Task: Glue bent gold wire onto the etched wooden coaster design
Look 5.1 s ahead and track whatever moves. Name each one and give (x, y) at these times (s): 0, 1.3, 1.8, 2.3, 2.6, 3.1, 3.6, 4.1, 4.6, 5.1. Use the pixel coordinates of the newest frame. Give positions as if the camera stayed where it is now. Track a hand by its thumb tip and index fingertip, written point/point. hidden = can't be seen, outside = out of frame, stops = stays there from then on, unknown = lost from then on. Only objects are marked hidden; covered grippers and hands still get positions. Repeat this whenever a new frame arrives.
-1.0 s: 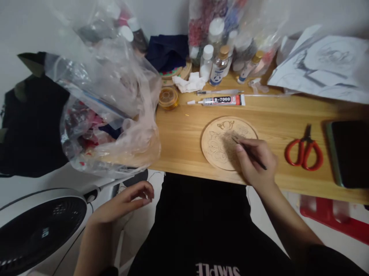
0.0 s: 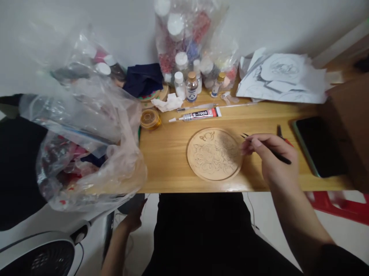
black tweezers: (268, 149) (244, 124) (245, 122) (245, 122) (245, 122) (246, 122) (245, 122) (243, 127) (236, 132) (236, 135)
left hand: (155, 214)/(156, 202) (208, 141)/(214, 134) (213, 146)/(214, 138) (212, 145)/(215, 138) (210, 146)/(216, 138) (211, 147)/(215, 135) (209, 146)/(215, 140) stops
right hand: (251, 139)/(248, 140) (225, 130)/(226, 128) (226, 127)/(229, 126) (226, 126)/(228, 127) (227, 126)/(229, 126) (226, 125)/(229, 126) (227, 126)/(230, 127) (223, 133)/(224, 131) (221, 138)/(219, 133) (222, 140)/(219, 136)

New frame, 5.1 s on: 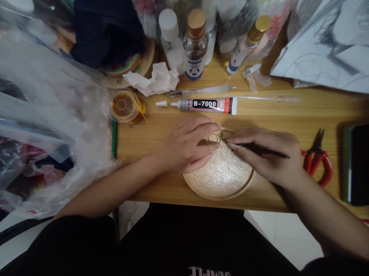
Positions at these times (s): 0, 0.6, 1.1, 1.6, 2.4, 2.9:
black tweezers: (257, 149) (266, 145) (256, 146) (255, 146) (256, 146) (277, 142)
left hand: (210, 153)/(218, 147) (210, 150)/(218, 145) (211, 151)/(220, 148) (210, 150)/(218, 149) (209, 149)/(219, 141) (212, 153)/(222, 137)
right hand: (231, 150)/(229, 146) (233, 149)/(234, 143) (231, 149)/(229, 144) (231, 148)/(228, 143) (230, 148)/(227, 144) (239, 139)/(241, 141)

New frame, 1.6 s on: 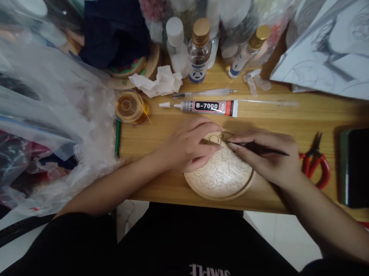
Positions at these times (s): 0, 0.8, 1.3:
black tweezers: (255, 147) (256, 147) (276, 143)
left hand: (211, 151)/(219, 149) (210, 149)/(220, 142) (213, 153)/(224, 138)
right hand: (232, 149)/(229, 144) (231, 149)/(228, 145) (240, 140)/(241, 143)

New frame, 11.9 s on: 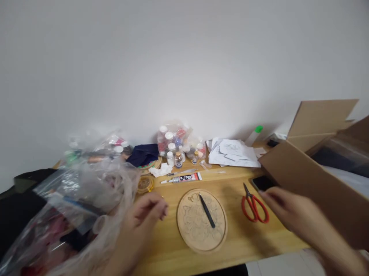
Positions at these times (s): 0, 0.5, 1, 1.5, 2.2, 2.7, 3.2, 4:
black tweezers: (207, 211) (207, 211) (213, 212) (208, 196) (215, 191) (213, 192) (227, 188) outside
red-handled scissors: (253, 205) (246, 195) (250, 196) stops
length of gold wire: hidden hidden hidden hidden (154, 182) (147, 168) (130, 184) (225, 271)

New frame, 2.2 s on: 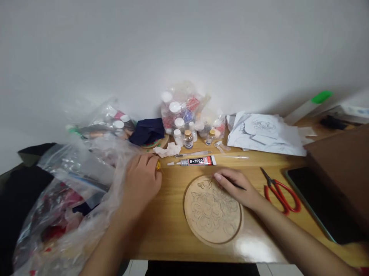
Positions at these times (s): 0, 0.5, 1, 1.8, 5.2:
black tweezers: (233, 183) (229, 183) (251, 184) outside (254, 192)
length of gold wire: (159, 165) (140, 156) (85, 201) outside hidden
left hand: (153, 170)/(161, 161) (135, 159)/(143, 154) (54, 202)/(85, 174) (219, 275)/(217, 265) unknown
right hand: (215, 176)/(220, 186) (215, 180)/(220, 189) (246, 177)/(231, 173) outside (250, 242)/(253, 253)

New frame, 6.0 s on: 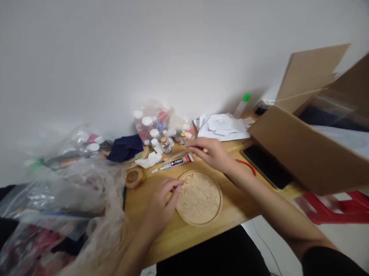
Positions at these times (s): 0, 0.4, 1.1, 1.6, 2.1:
length of gold wire: (185, 165) (206, 185) (189, 186) (190, 190) (190, 189)
left hand: (179, 187)/(185, 186) (177, 181)/(180, 180) (186, 189)/(188, 190) stops
right hand: (189, 151)/(185, 151) (209, 186)/(210, 187) (197, 185)/(193, 185) (194, 186)/(194, 190) (194, 186)/(192, 189)

